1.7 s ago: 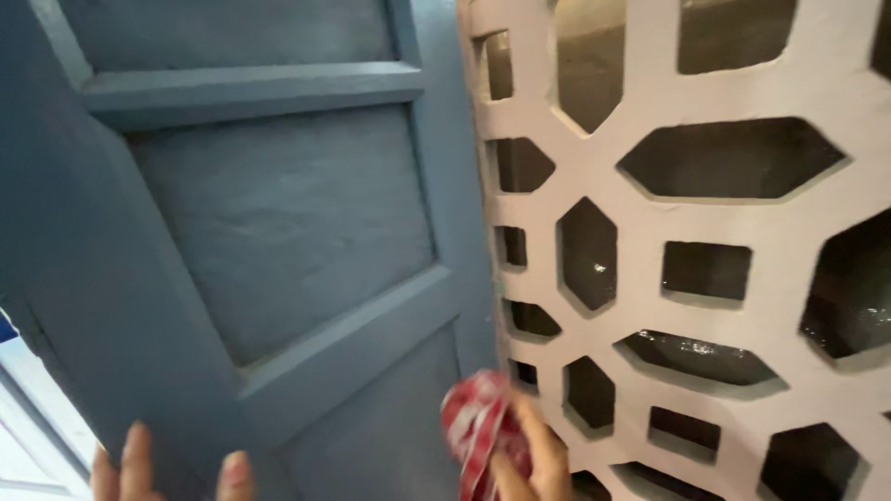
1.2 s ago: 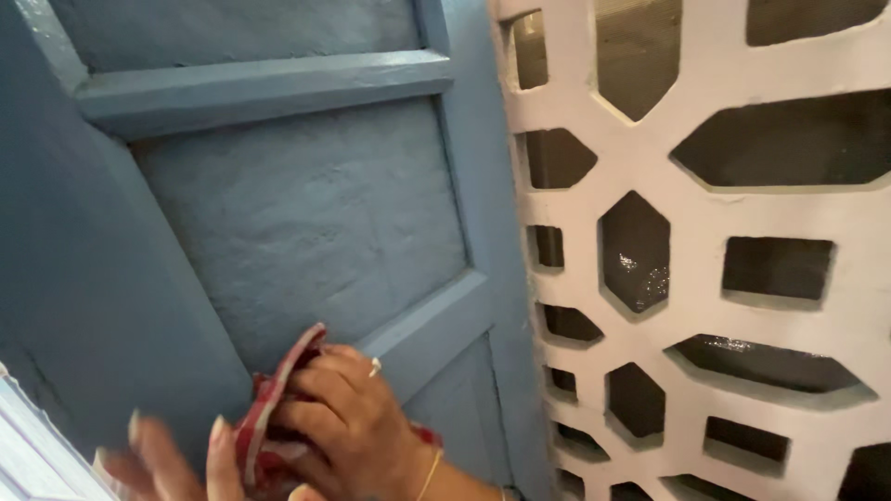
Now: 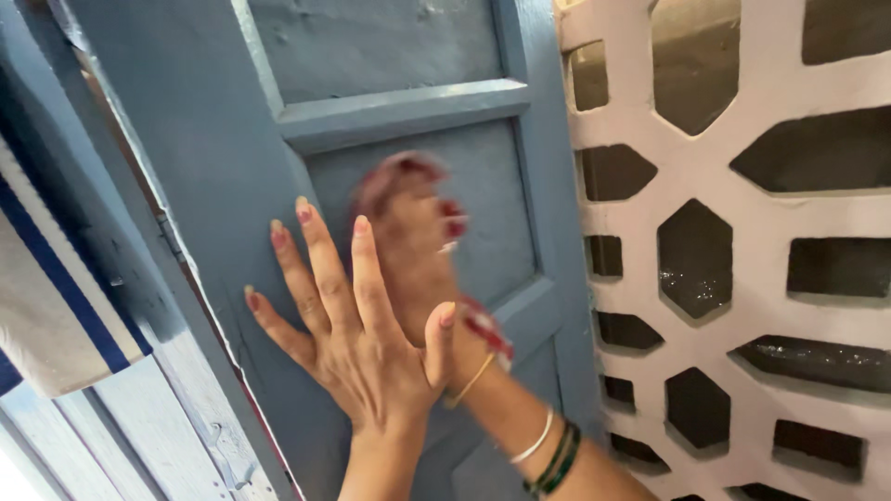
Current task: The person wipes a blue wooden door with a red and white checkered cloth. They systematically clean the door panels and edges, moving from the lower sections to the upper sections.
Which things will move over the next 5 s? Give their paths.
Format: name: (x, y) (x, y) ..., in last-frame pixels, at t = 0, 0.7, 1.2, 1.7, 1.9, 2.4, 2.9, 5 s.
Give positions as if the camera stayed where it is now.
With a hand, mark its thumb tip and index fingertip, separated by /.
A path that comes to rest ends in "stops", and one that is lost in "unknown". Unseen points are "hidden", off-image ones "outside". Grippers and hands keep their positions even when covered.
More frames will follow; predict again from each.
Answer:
red and white checkered cloth: (425, 216) (462, 207) (470, 207) (336, 144) (443, 152) (340, 119) (320, 98) (144, 11)
left hand: (441, 293)/(355, 222) (366, 118)/(310, 54) (357, 134)/(302, 69) (277, 138)/outside (263, 93)/outside (314, 86)/outside (319, 96)/outside (301, 99)/outside
right hand: (395, 244)/(406, 192) (429, 248)/(427, 197) (436, 254)/(427, 210) (298, 167)/(280, 109) (414, 90)/(400, 43) (256, 17)/outside (210, 5)/outside outside

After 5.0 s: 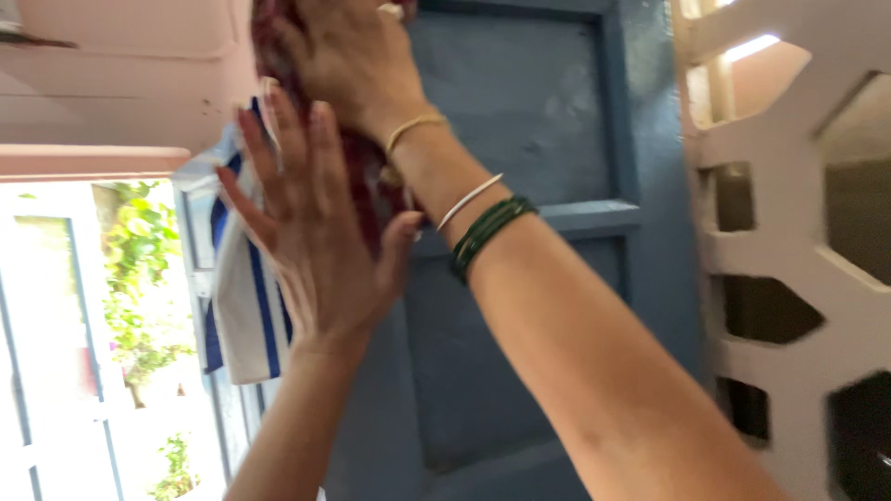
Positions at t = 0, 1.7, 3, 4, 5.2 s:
red and white checkered cloth: (348, 125) (618, 240) (578, 433) (545, 272) (538, 399)
left hand: (414, 206)/(313, 110) (508, 223)/(471, 165) (350, 243)/(315, 153) (371, 244)/(328, 168) (367, 248)/(326, 171)
right hand: (280, 44)/(290, 8) (625, 137)/(639, 141) (587, 326)/(559, 318) (511, 291)/(537, 250) (527, 417)/(528, 418)

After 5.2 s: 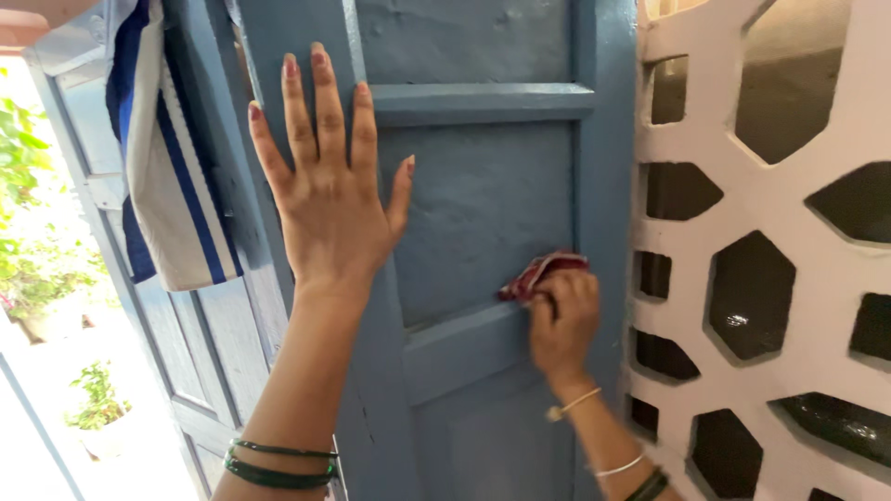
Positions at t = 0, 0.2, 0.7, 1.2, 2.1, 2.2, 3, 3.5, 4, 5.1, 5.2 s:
red and white checkered cloth: (546, 276) (447, 301) (552, 274) (435, 309) (400, 357) (386, 377) (329, 202) (327, 83) (340, 420) (615, 353) (615, 389)
left hand: (406, 161)/(358, 87) (409, 153)/(358, 88) (409, 160)/(362, 90) (409, 162)/(360, 95) (378, 144)/(314, 77) (381, 148)/(316, 86) (148, 144)/(249, 78) (6, 201)/(98, 146) (259, 181)/(221, 154) (407, 391)/(371, 328) (404, 393)/(371, 329)
right hand: (539, 290)/(539, 291) (423, 323)/(433, 320) (545, 279)/(554, 284) (428, 333)/(436, 331) (384, 394)/(393, 383) (344, 423)/(347, 420) (283, 245)/(288, 243) (200, 19)/(212, 39) (291, 456)/(292, 458) (609, 335)/(613, 349) (611, 375)/(614, 390)

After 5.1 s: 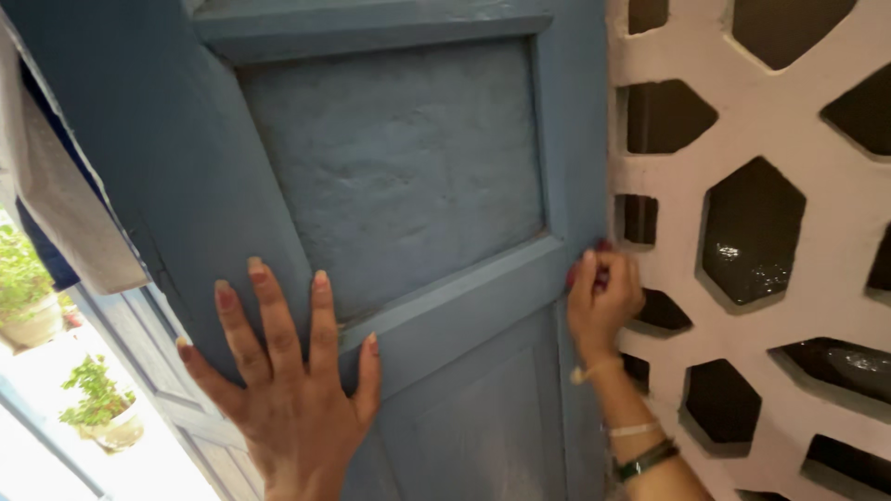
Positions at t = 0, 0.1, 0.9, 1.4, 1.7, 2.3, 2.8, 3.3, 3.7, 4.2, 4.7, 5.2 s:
red and white checkered cloth: (594, 269) (595, 304) (574, 229) (584, 344) (489, 382) (500, 381) (557, 361) (425, 423) (449, 498) (438, 452) (445, 434) (543, 415)
left hand: (371, 339)/(319, 278) (368, 342)/(318, 279) (366, 354)/(315, 284) (361, 355)/(311, 296) (362, 348)/(313, 292) (362, 347)/(321, 293) (369, 346)/(326, 293) (382, 348)/(338, 296) (377, 342)/(337, 292) (378, 343)/(341, 294) (383, 342)/(350, 292) (359, 354)/(323, 299)
right hand: (587, 251)/(592, 265) (590, 292)/(594, 305) (561, 219)/(572, 228) (554, 359)/(555, 352) (449, 409)/(441, 400) (467, 417)/(460, 410) (546, 339)/(554, 334) (386, 449)/(386, 440) outside (412, 487)/(398, 482) (431, 483)/(416, 480) (545, 376)/(552, 378)

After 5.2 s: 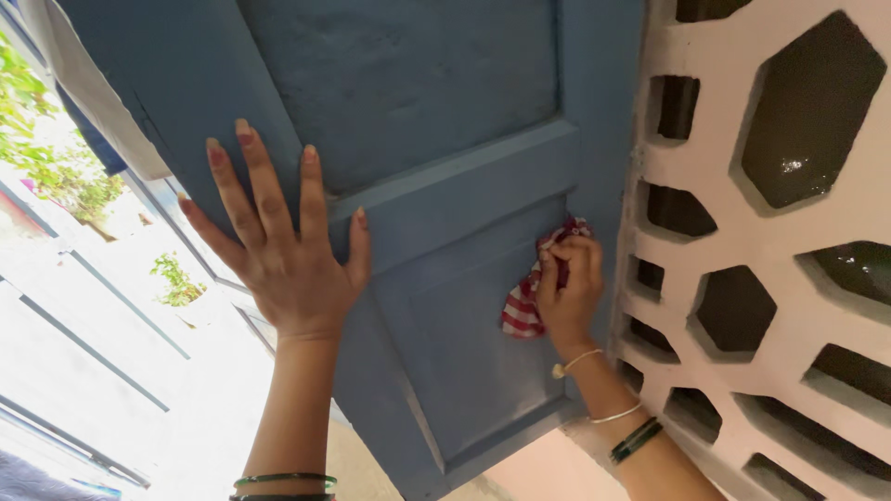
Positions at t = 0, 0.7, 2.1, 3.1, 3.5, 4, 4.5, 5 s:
red and white checkered cloth: (540, 285) (518, 328) (454, 363) (477, 376) (536, 364) (502, 388) (450, 427) (545, 397)
left hand: (352, 210)/(309, 147) (360, 213)/(322, 153) (387, 274)/(353, 229) (385, 276)/(356, 229) (382, 274)/(352, 229) (381, 278)/(354, 230) (382, 273)/(355, 228) (381, 281)/(350, 236)
right hand: (547, 249)/(554, 251) (515, 307)/(515, 300) (429, 396)/(431, 374) (457, 400)/(460, 380) (548, 333)/(548, 333) (497, 384)/(493, 375) (460, 416)/(455, 411) (569, 359)/(571, 352)

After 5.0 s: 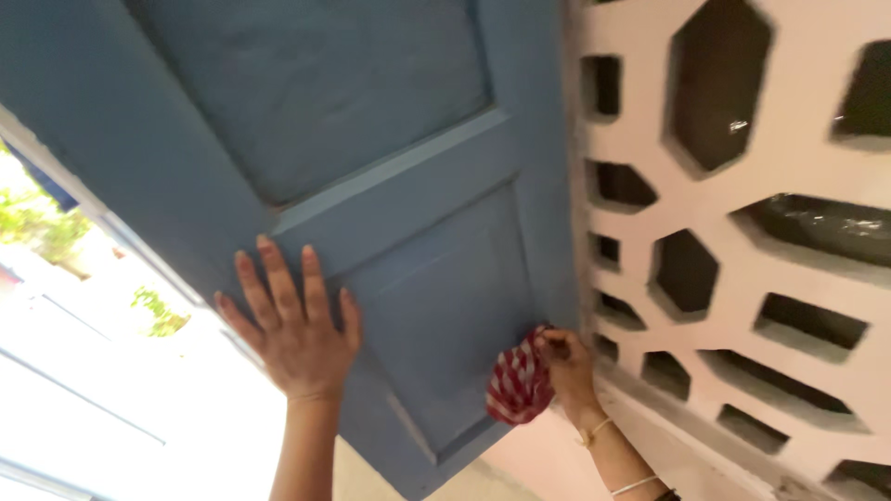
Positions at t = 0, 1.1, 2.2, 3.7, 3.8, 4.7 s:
red and white checkered cloth: (521, 379) (441, 344) (316, 179) outside hidden hidden
left hand: (341, 288)/(304, 248) (474, 427)/(452, 367) (297, 306)/(267, 258) outside unknown
right hand: (539, 339)/(540, 333) (476, 333)/(450, 307) (323, 180)/(317, 149) unknown

